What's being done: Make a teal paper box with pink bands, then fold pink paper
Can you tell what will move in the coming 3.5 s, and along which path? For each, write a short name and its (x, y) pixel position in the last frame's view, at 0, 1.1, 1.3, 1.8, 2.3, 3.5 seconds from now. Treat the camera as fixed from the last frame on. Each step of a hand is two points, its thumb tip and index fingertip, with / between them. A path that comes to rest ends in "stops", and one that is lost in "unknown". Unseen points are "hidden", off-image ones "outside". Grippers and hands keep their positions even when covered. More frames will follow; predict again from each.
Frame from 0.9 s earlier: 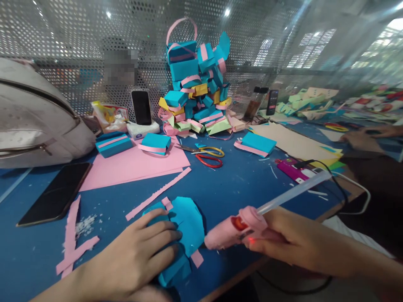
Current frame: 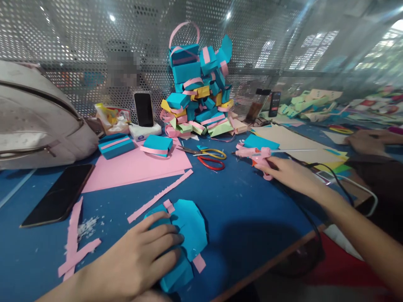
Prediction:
right hand: (259, 165)/(264, 166) outside/(204, 272) outside/(201, 269) outside/(205, 266) (217, 293)/(197, 259) (206, 276)/(195, 254)

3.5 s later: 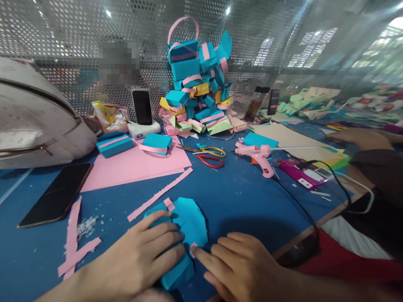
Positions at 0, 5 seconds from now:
teal paper box with pink bands: (178, 240) (165, 201)
left hand: outside/(190, 251) (164, 234)/(166, 204)
right hand: (208, 272)/(195, 251) (174, 191)/(177, 188)

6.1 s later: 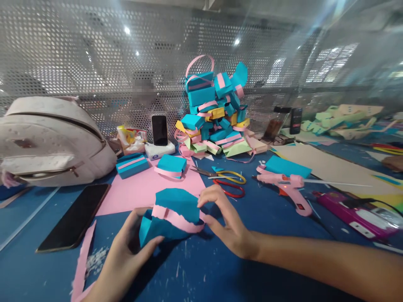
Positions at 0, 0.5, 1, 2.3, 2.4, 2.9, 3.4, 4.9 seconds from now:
teal paper box with pink bands: (172, 220) (171, 233) (171, 240) (181, 247) (183, 242) (192, 254) (191, 250) (188, 231)
left hand: (160, 230)/(156, 211) (164, 245)/(161, 223) (166, 248)/(167, 228) (173, 244)/(166, 217) (174, 236)/(164, 211) (181, 248)/(170, 221) (180, 248)/(170, 224) (185, 287)/(155, 192)
right hand: (205, 213)/(201, 209) (195, 242)/(193, 253) (191, 257)/(183, 252) (182, 231)/(181, 223) (180, 222)/(184, 203) (189, 235)/(179, 221) (188, 210)/(173, 207) (218, 204)/(221, 219)

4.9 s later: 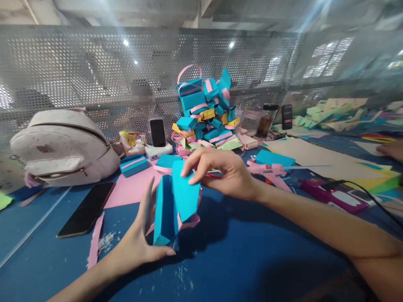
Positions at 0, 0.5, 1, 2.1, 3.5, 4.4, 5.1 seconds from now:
teal paper box with pink bands: (174, 204) (163, 190) (177, 207) (182, 212) (183, 212) (181, 210) (183, 214)
left hand: (175, 247)/(151, 181) (163, 217)/(128, 173) (169, 226)/(149, 200) (167, 228)/(166, 202) (169, 230)/(168, 198) (170, 230)/(164, 194) (168, 233)/(166, 205)
right hand: (191, 179)/(194, 188) (197, 166)/(194, 181) (184, 176)/(179, 172) (184, 186)/(187, 186) (187, 181)/(190, 186) (185, 179)/(189, 185) (186, 188)/(192, 190)

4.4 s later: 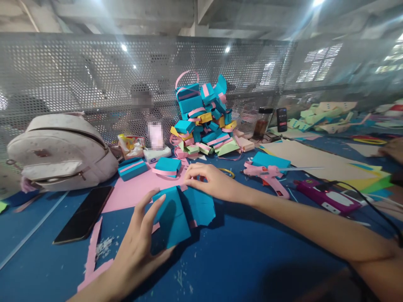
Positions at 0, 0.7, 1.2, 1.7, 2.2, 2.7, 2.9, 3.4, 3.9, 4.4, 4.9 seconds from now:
teal paper box with pink bands: (180, 213) (182, 217) (171, 202) (162, 195) (166, 197) (166, 197) (165, 196) (165, 197) (164, 196) (174, 207) (174, 208)
left hand: (169, 233)/(163, 197) (167, 236)/(166, 208) (167, 226)/(148, 189) (163, 215)/(140, 183) (166, 219)/(143, 185) (165, 219)/(143, 185) (165, 218)/(143, 184) (165, 218)/(143, 184) (165, 219)/(142, 185) (169, 230)/(148, 191) (169, 230)/(148, 191)
right hand: (183, 181)/(188, 188) (185, 191)/(191, 192) (185, 184)/(183, 186) (182, 198)/(180, 200) (183, 202)/(187, 207) (183, 202)/(188, 207) (184, 199)/(185, 203) (184, 198)/(185, 202) (181, 202)/(181, 195) (184, 182)/(177, 181) (184, 184)/(175, 184)

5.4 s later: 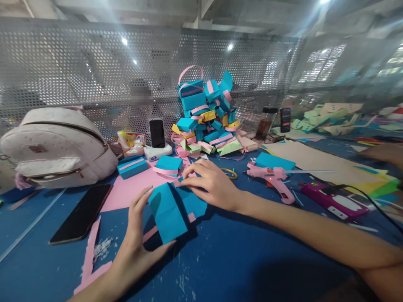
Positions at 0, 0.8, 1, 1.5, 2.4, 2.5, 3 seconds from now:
teal paper box with pink bands: (176, 210) (182, 216) stops
left hand: (170, 232)/(151, 191) (174, 240)/(158, 195) (174, 239)/(160, 195) (175, 241)/(162, 198) stops
right hand: (188, 184)/(179, 186) (184, 199)/(180, 184) (185, 199)/(181, 187) (184, 196)/(184, 189) stops

